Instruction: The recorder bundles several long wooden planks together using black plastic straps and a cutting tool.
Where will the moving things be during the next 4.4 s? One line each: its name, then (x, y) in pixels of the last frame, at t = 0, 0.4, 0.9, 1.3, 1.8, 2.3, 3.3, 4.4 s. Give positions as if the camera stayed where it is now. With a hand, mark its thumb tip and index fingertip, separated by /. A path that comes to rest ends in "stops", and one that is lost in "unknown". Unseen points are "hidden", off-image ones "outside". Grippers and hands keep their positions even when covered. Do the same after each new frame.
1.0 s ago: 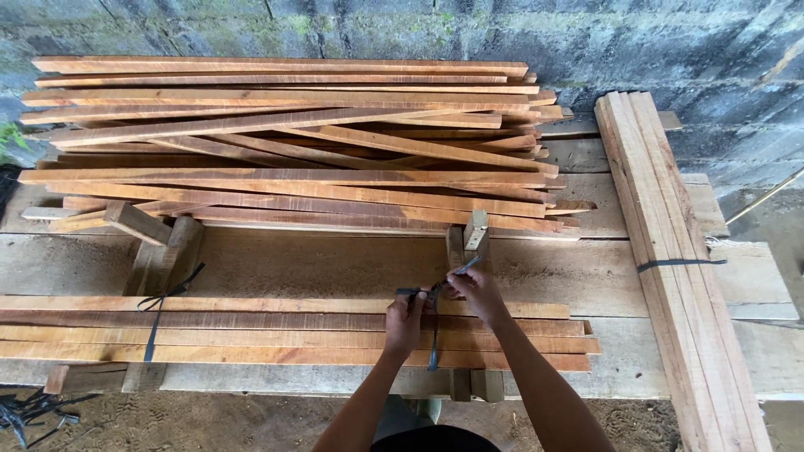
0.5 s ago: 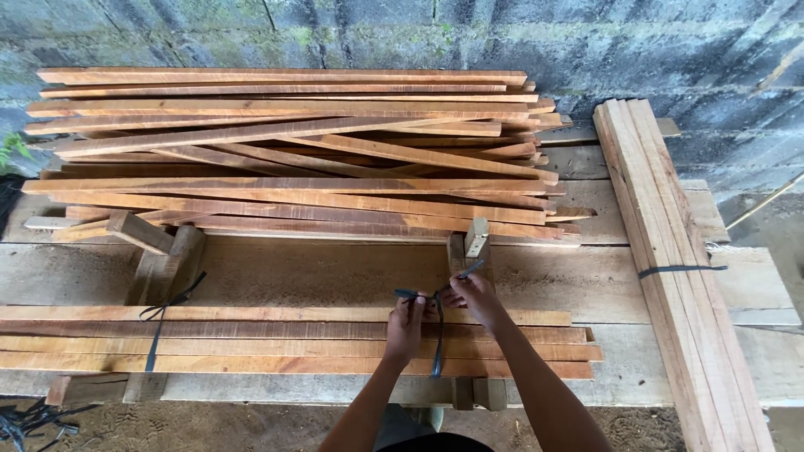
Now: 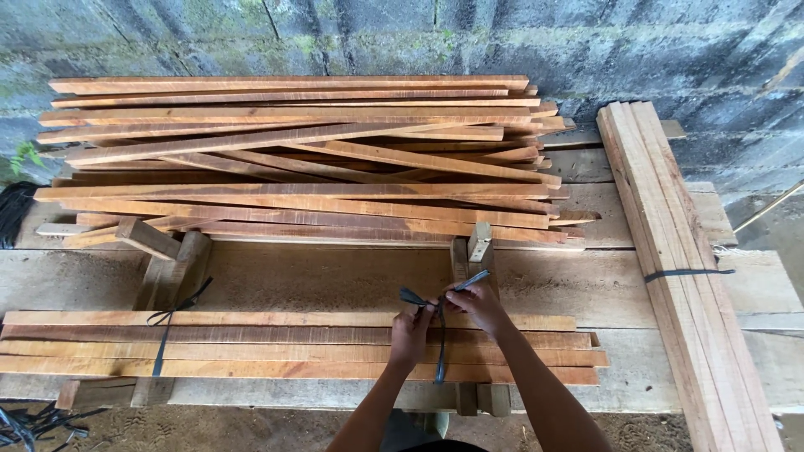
left hand: (432, 306)/(438, 305) (434, 307)/(440, 313) (440, 306)/(432, 317) (431, 307)/(435, 305) (433, 305)/(433, 311) (438, 308)/(436, 306) (432, 303)/(432, 306) (430, 287)/(436, 296)
right hand: (447, 296)/(447, 291) (449, 290)/(449, 292) (445, 298)/(448, 290) (443, 294)/(448, 297) (446, 287)/(450, 297) (443, 297)/(445, 290) (441, 293)/(448, 300) (445, 277)/(444, 286)

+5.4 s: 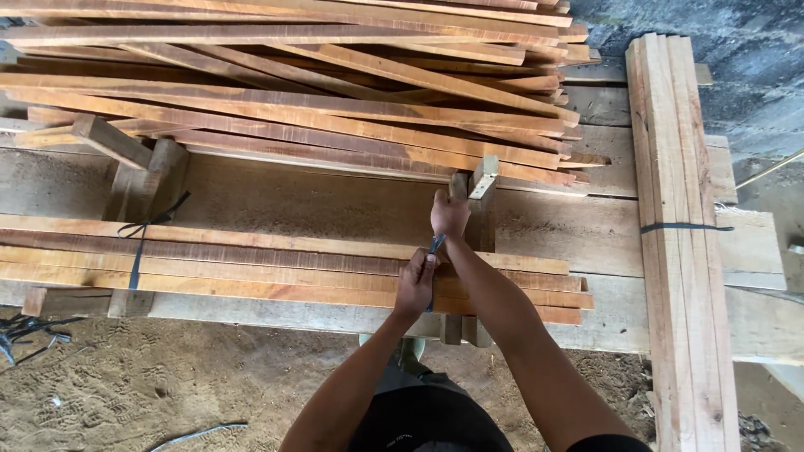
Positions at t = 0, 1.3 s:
right hand: (442, 195)/(437, 215) (421, 202)/(423, 220)

